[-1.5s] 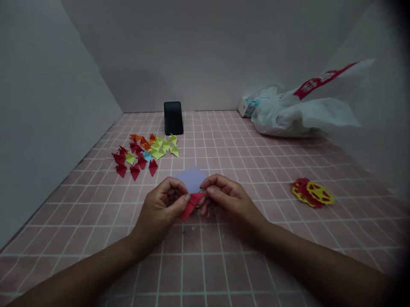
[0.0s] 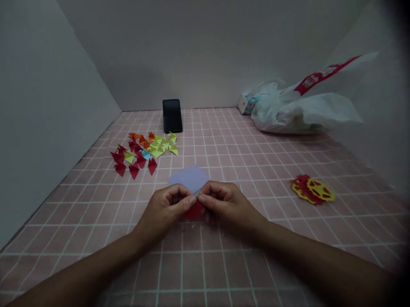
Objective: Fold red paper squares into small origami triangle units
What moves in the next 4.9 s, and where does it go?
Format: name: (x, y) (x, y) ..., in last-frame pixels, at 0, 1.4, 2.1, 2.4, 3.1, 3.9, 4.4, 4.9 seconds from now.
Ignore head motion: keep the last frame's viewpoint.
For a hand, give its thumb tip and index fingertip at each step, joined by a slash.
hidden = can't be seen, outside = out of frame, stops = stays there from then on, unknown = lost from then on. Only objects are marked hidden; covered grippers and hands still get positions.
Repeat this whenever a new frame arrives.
folded red origami paper: (195, 209) (197, 199) (196, 207) (197, 208) (196, 208) (193, 205) (195, 205) (192, 202)
left hand: (196, 197)/(193, 202) (197, 202)/(196, 202) (192, 199)/(192, 198) (192, 200)/(190, 195) (190, 197)/(186, 193) (191, 194)/(192, 191) (195, 196)/(190, 207) (193, 193)/(184, 205)
right hand: (196, 197)/(202, 206) (198, 196)/(202, 199) (200, 200)/(201, 199) (202, 202)/(202, 200) (201, 201)/(200, 199) (197, 194)/(199, 203) (198, 191)/(204, 208) (202, 188)/(202, 194)

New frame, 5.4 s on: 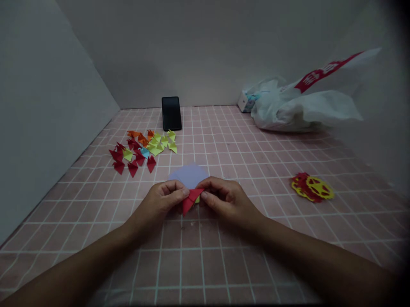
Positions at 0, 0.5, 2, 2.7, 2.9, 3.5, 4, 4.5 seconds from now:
folded red origami paper: (191, 200) (193, 204) (193, 214) (195, 213) (193, 206) (193, 197) stops
left hand: (191, 190)/(182, 202) (193, 194)/(191, 204) (197, 199)/(190, 212) (198, 200)/(192, 199) (194, 194)/(186, 192) (191, 189)/(187, 184) (192, 189)/(186, 186) (189, 190)/(185, 187)
right hand: (201, 195)/(195, 198) (203, 196)/(204, 212) (193, 198)/(203, 214) (194, 199)/(206, 213) (199, 186)/(207, 205) (192, 203)/(199, 209) (192, 203)/(199, 208) (193, 203)/(196, 207)

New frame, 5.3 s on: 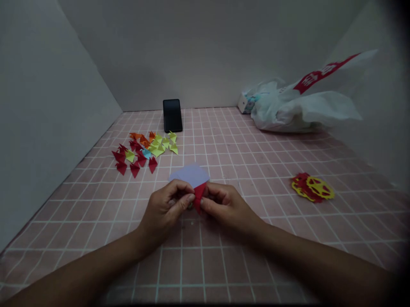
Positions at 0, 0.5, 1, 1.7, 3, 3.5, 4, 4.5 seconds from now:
folded red origami paper: (199, 194) (198, 197) (198, 197) (203, 201) (202, 210) (200, 207) (201, 198) (202, 199)
left hand: (191, 195)/(192, 197) (194, 201)/(196, 197) (191, 203)/(192, 213) (192, 208)/(193, 219) (197, 198)/(194, 210) (193, 195)/(187, 207) (192, 192)/(188, 203) (197, 193)/(193, 205)
right hand: (200, 204)/(200, 209) (202, 204)/(205, 214) (203, 203)/(202, 201) (212, 201)/(202, 196) (201, 204)/(200, 212) (203, 201)/(197, 197) (200, 192)/(201, 190) (203, 195)/(202, 193)

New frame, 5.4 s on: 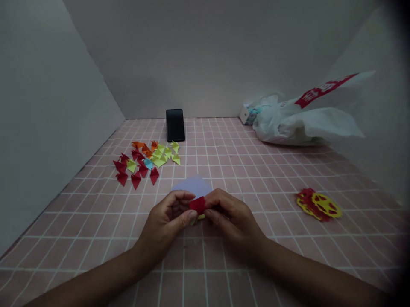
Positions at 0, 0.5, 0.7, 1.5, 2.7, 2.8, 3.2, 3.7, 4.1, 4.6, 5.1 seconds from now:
folded red origami paper: (197, 206) (195, 209) (196, 211) (197, 211) (199, 210) (199, 210) (199, 211) (200, 215) (201, 216) (199, 221) (198, 224)
left hand: (197, 212)/(194, 200) (197, 217)/(192, 200) (198, 217)/(193, 200) (196, 216)/(195, 202) (195, 215)/(196, 218) (195, 215)/(196, 218) (192, 214)/(196, 218) (193, 216)/(199, 222) (192, 217)/(197, 224) (195, 212)/(192, 214) (199, 218)/(199, 219)
right hand: (205, 210)/(201, 214) (203, 214)/(201, 220) (203, 212)/(202, 221) (203, 210)/(202, 218) (204, 211)/(202, 221) (204, 212)/(201, 221) (203, 211)/(202, 222) (205, 214)/(203, 224) (206, 214)/(204, 224) (204, 217)/(204, 228) (203, 217)/(203, 229)

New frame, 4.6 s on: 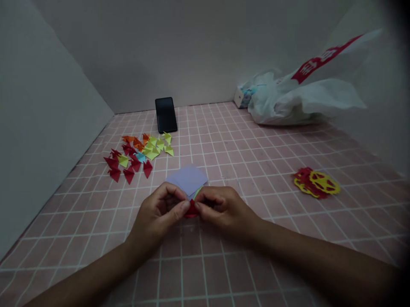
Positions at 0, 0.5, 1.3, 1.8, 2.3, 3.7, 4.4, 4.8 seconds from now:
left hand: (187, 201)/(184, 203) (192, 206)/(192, 208) (189, 203)/(188, 206) (191, 205)/(190, 210) (190, 204)/(188, 209) (186, 198)/(184, 204) (189, 200)/(189, 202) (190, 199)/(186, 208)
right hand: (198, 205)/(197, 215) (196, 206)/(197, 217) (195, 207)/(195, 214) (197, 207)/(197, 213) (194, 206)/(196, 211) (183, 212)/(192, 220) (187, 204)/(195, 215) (189, 202)/(195, 210)

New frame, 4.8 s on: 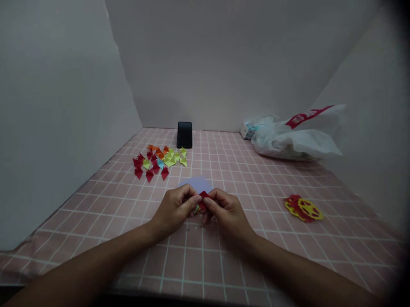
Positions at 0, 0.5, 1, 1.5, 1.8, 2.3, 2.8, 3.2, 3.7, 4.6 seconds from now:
folded red origami paper: (203, 200) (202, 194) (197, 193) (199, 198) (199, 200) (199, 176) (195, 161) (194, 167) (194, 165) (194, 162)
left hand: (202, 196)/(197, 204) (202, 195)/(198, 200) (197, 192)/(193, 196) (199, 195)/(196, 201) (201, 193)/(196, 199) (200, 176)/(195, 183) (197, 162)/(192, 168) (196, 166)/(190, 172) (193, 165)/(189, 171) (194, 165)/(193, 162)
right hand: (202, 197)/(205, 206) (202, 195)/(204, 202) (201, 194)/(202, 199) (200, 195)/(202, 199) (199, 196)/(203, 198) (197, 170)/(203, 178) (195, 156)/(200, 163) (193, 159)/(198, 165) (193, 160)/(198, 168) (196, 158)/(197, 161)

